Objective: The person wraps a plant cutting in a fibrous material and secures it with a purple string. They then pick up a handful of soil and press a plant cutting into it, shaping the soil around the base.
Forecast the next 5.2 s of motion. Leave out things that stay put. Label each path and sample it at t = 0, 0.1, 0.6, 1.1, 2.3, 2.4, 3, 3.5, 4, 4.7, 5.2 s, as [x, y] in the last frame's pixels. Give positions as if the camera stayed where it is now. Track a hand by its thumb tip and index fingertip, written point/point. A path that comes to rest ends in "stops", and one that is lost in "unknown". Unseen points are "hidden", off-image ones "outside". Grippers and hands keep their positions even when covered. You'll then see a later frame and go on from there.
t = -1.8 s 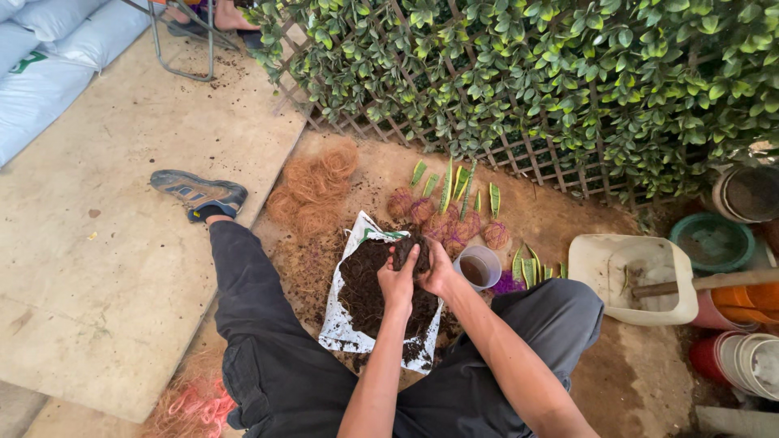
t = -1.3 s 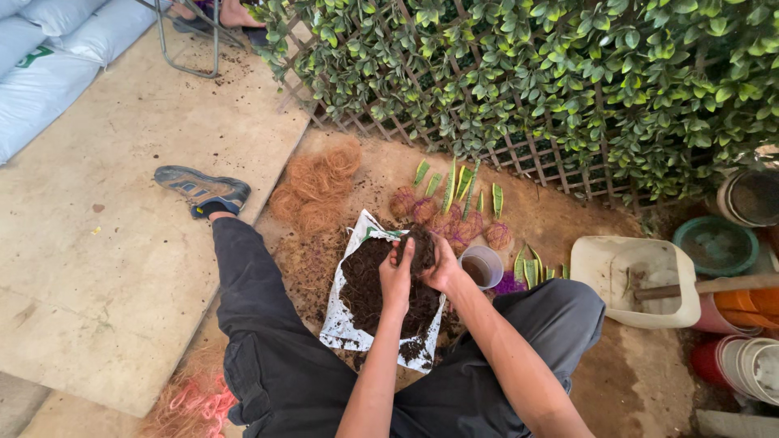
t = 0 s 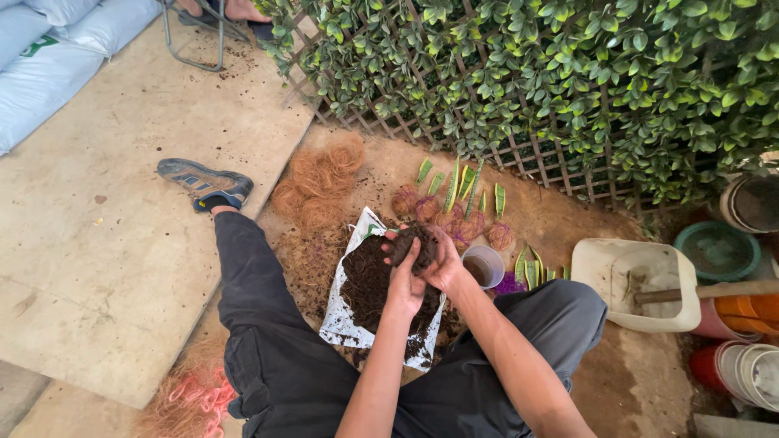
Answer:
dark soil ball: [414, 247] [414, 245] [416, 247] [419, 245] [420, 247] [419, 247] [418, 251] [419, 249] [410, 261] [421, 263] [516, 247]
left hand: [415, 244]/[416, 237] [421, 245]/[420, 239] [425, 247]/[420, 245] [436, 253]/[427, 246] [418, 244]/[415, 247] [417, 244]/[415, 248] [413, 242]/[411, 241] [427, 249]/[422, 245] [382, 243]/[409, 239] [403, 250]/[418, 247] [504, 227]/[525, 231]
right hand: [429, 225]/[402, 228] [432, 224]/[402, 226] [436, 230]/[408, 231] [441, 230]/[410, 231] [434, 232]/[407, 233] [434, 232]/[408, 233] [433, 234]/[416, 233] [438, 232]/[408, 232] [428, 231]/[411, 242] [423, 246]/[432, 228] [565, 222]/[557, 212]

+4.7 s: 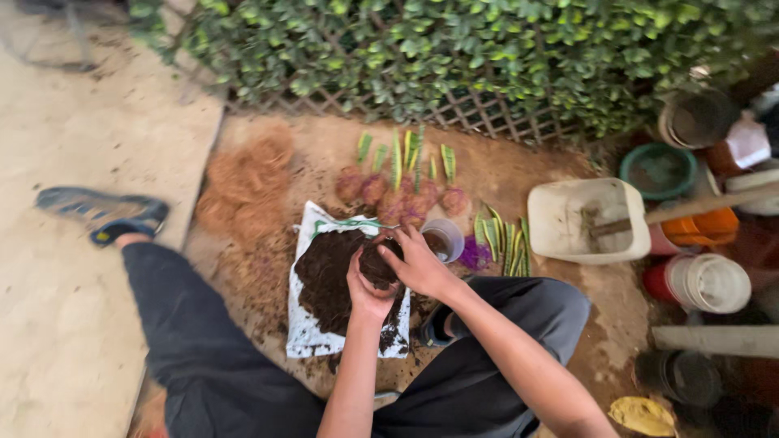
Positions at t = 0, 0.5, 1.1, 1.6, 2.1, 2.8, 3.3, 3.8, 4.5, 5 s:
dark soil ball: [380, 262] [474, 221] [490, 241] [477, 238] [424, 234] [319, 276] [315, 290] [321, 283] [326, 290] [333, 284]
yellow-edged snake plant cutting: [492, 237] [492, 237] [492, 237] [510, 239] [519, 220] [327, 200] [331, 237] [344, 235] [324, 274] [317, 295]
left hand: [359, 248]/[375, 242] [459, 203]/[480, 203] [480, 222]/[499, 227] [466, 219]/[486, 222] [407, 218]/[428, 214] [289, 264]/[314, 250] [290, 281]/[309, 269] [295, 270]/[319, 257] [299, 275]/[318, 266] [302, 272]/[320, 265]
right hand: [378, 247]/[383, 224] [518, 191]/[509, 181] [510, 266]/[514, 263] [519, 265]/[516, 267] [497, 236]/[496, 243] [340, 238]/[337, 234] [334, 269]/[332, 240] [331, 259]/[327, 243] [331, 284]/[315, 281] [327, 299]/[307, 291]

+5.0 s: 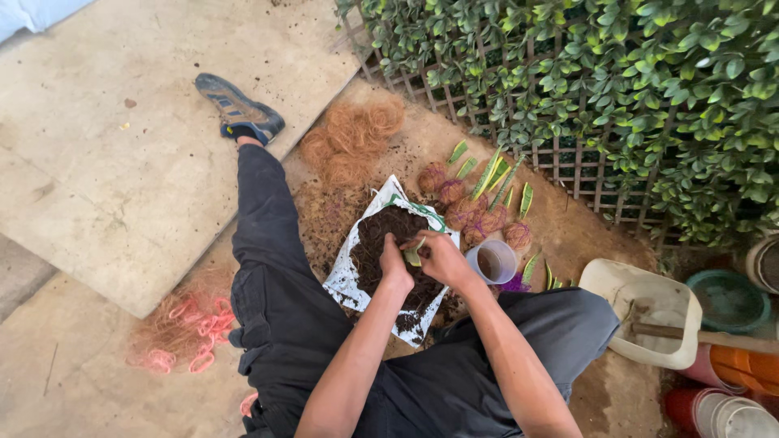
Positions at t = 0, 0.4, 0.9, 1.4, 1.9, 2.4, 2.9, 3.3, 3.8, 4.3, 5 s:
dark soil ball: [409, 255] [424, 237] [445, 232] [449, 239] [449, 257] [448, 255] [451, 256] [450, 252] [457, 251] [454, 245] [461, 248]
yellow-edged snake plant cutting: [415, 251] [439, 220] [490, 207] [472, 199] [461, 205] [445, 196] [454, 198] [443, 196] [454, 193] [465, 194] [474, 203]
left hand: [389, 234]/[404, 235] [409, 219]/[434, 220] [423, 217]/[447, 216] [464, 225]/[443, 202] [455, 229]/[452, 212] [447, 223]/[441, 205] [451, 230]/[447, 212] [439, 216]/[446, 213] [452, 219]/[450, 215] [421, 205]/[447, 200] [463, 224]/[461, 219]
right hand: [417, 259]/[405, 245] [436, 242]/[438, 203] [435, 231]/[438, 218] [433, 246]/[434, 226] [440, 255]/[428, 230] [453, 244]/[435, 227] [452, 239]/[439, 229] [458, 216]/[442, 223] [473, 210]/[445, 218] [471, 214]/[453, 211] [474, 213]/[453, 215]

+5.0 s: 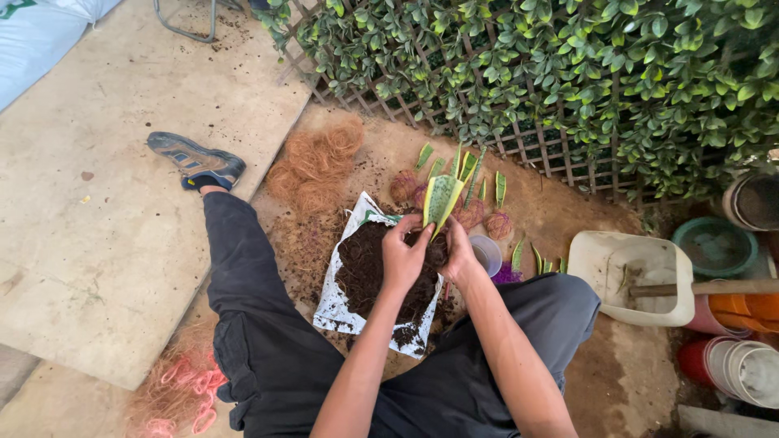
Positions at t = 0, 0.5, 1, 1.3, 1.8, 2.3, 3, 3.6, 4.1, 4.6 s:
dark soil ball: [435, 249] [438, 250] [427, 239] [437, 241] [437, 248] [427, 236] [433, 249] [428, 233] stops
yellow-edged snake plant cutting: [439, 203] [455, 208] [400, 186] [417, 197] [449, 207] [403, 198] [409, 235] [386, 225] [400, 237] [393, 237]
left hand: [431, 227]/[428, 222] [440, 232]/[433, 233] [411, 215]/[409, 217] [428, 223]/[418, 219] [437, 232]/[431, 222] [419, 225]/[410, 211] [432, 234]/[424, 228] [414, 225]/[408, 225] [427, 233]/[419, 229] [421, 233]/[413, 229]

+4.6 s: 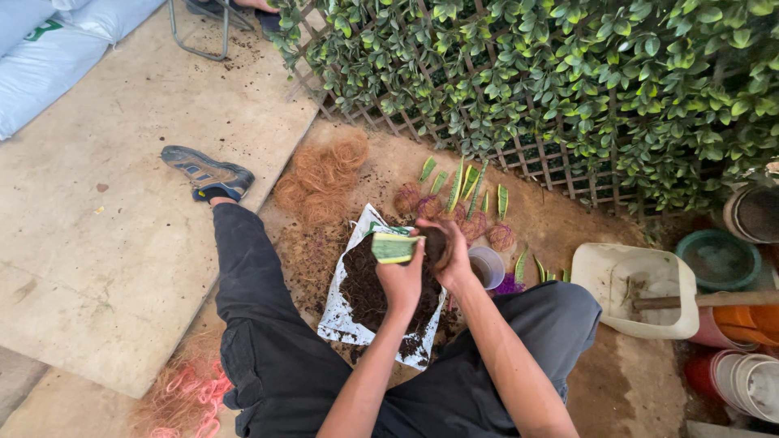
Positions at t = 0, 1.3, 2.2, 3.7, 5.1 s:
dark soil ball: [432, 246] [431, 233] [429, 263] [418, 247] [422, 245]
yellow-edged snake plant cutting: [394, 247] [410, 252] [450, 296] [407, 219] [436, 203]
left hand: [421, 243]/[413, 238] [437, 255]/[413, 229] [437, 269]/[427, 257] [442, 249]/[405, 227] [435, 257]/[402, 224]
right hand: [439, 220]/[425, 221] [440, 215]/[424, 212] [428, 244]/[416, 246] [432, 231]/[414, 232] [443, 227]/[421, 222]

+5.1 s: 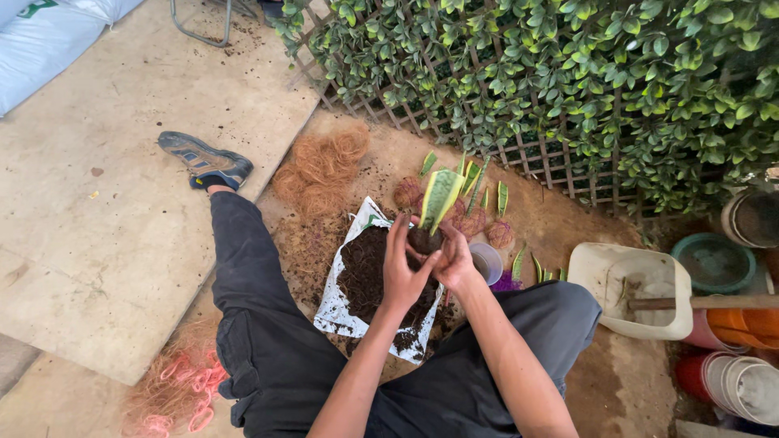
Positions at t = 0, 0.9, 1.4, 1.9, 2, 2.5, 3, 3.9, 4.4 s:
dark soil ball: [425, 240] [422, 246] [423, 247] [423, 249] [423, 248] [420, 234] [413, 248] [408, 232] [410, 242]
yellow-edged snake plant cutting: [439, 198] [450, 220] [439, 211] [435, 223] [434, 221] [396, 198] [401, 223] [388, 197] [393, 214]
left hand: [437, 253]/[405, 218] [407, 237]/[417, 233] [406, 233]/[417, 229] [410, 231]/[411, 231] [412, 231]/[409, 231] [404, 224]/[409, 214] [438, 247]/[415, 216] [423, 245]/[406, 217] [433, 253]/[407, 221]
right hand: [446, 223]/[424, 217] [431, 228]/[418, 233] [439, 225]/[417, 227] [426, 226]/[414, 227] [423, 226]/[410, 229] [436, 218]/[415, 221] [444, 212]/[408, 230] [427, 223]/[410, 220] [438, 219]/[415, 226]

